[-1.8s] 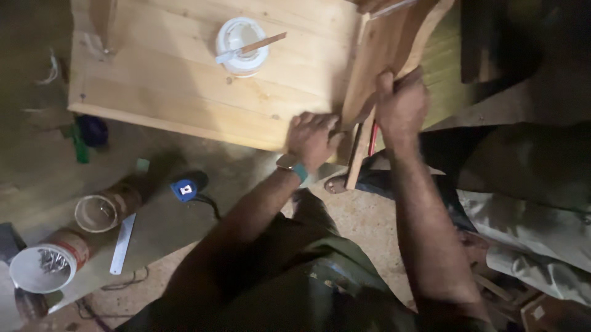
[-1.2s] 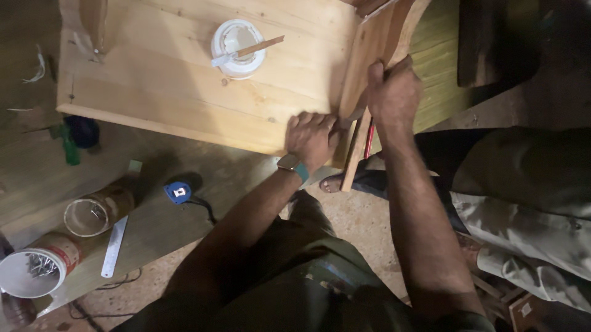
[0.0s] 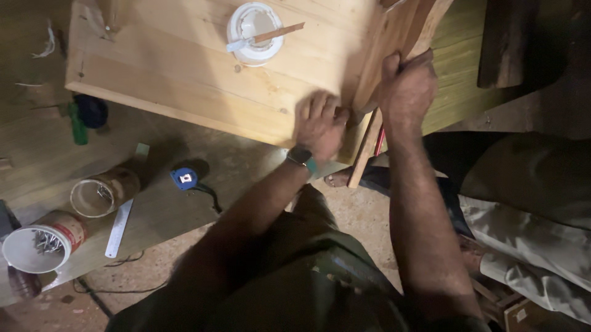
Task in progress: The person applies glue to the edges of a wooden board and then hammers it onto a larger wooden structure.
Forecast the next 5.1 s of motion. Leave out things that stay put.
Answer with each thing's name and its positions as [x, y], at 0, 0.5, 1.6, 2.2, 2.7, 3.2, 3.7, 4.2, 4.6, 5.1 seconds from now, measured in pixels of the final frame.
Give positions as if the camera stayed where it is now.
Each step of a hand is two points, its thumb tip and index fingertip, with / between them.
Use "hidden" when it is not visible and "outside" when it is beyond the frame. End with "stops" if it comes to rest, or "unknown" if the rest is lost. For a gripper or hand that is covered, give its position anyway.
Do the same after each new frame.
red-handled pincers: [380, 139] [380, 139] [380, 139] [380, 139] [380, 139] [380, 139] [416, 99] [421, 103] [422, 105] [450, 86]
left hand: [342, 123]/[343, 113] [347, 124]/[343, 96] [343, 110]/[336, 81] [344, 109]/[342, 103] [343, 108]/[343, 103] [346, 107]/[344, 93] [345, 108]/[345, 93] [343, 112]/[344, 95] [339, 113]/[342, 95] [339, 113]/[339, 97]
right hand: [393, 54]/[407, 59] [383, 80]/[395, 69] [380, 106]/[385, 96] [356, 120]/[359, 118] [352, 113]/[355, 108] [355, 114]/[358, 110] [376, 117]/[389, 114] [396, 113]/[394, 105] [398, 109]/[399, 107] [428, 95]/[422, 94]

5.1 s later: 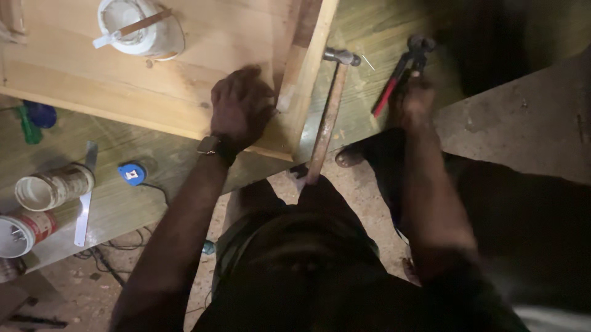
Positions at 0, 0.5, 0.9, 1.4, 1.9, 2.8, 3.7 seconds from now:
ball-peen hammer with wooden handle: [331, 109] [331, 109] [331, 109] [331, 109] [331, 109] [345, 105] [286, 163]
red-handled pincers: [408, 70] [399, 83] stops
small metal nail: [368, 62] [368, 62] [305, 154] [279, 104] [281, 102] [281, 105] hidden
left hand: [273, 111]/[269, 93] [265, 104]/[262, 89] [291, 166]/[301, 151] [276, 108]/[278, 100] [278, 100]/[280, 97] [276, 103]/[281, 101] [273, 104]/[277, 101]
right hand: [409, 77]/[404, 76] [380, 65]/[383, 62] [305, 159]/[315, 147] [321, 157]/[333, 151] [326, 149]/[340, 145] [333, 132]/[346, 127] [305, 184]/[322, 170]

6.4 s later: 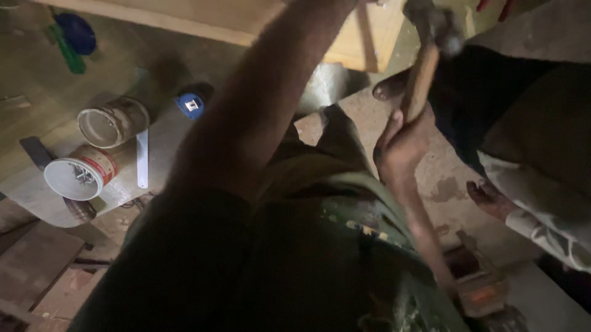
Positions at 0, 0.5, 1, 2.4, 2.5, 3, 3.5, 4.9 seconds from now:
ball-peen hammer with wooden handle: [422, 78] [406, 59] [393, 69] [396, 109] [395, 108] [435, 86] [458, 51] [412, 84]
right hand: [397, 103]/[413, 90] [394, 104]/[407, 94] [390, 108]/[414, 93] [396, 140]/[406, 131] [396, 140]/[407, 131] [421, 96]/[429, 87] [439, 57]/[445, 51] [400, 117]/[405, 108]

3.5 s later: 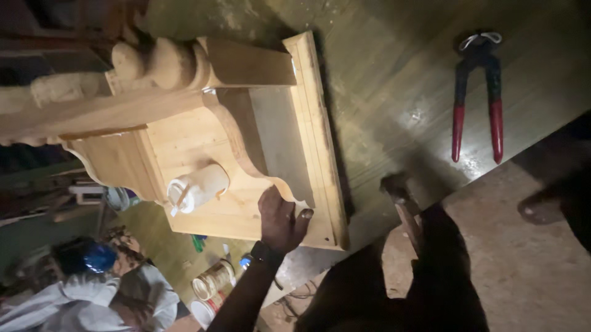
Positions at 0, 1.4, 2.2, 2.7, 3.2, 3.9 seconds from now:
ball-peen hammer with wooden handle: [408, 221] [367, 251] [291, 224] [292, 220] [322, 235] [339, 248]
left hand: [308, 213]/[301, 199] [306, 171]/[305, 160] [314, 143]/[304, 125] [310, 146]/[305, 129] [319, 143]/[311, 120] unknown
right hand: [382, 231]/[397, 219] [358, 282]/[372, 269] [306, 257]/[311, 240] [306, 258]/[309, 238] [323, 270]/[338, 254] [355, 264]/[354, 240]

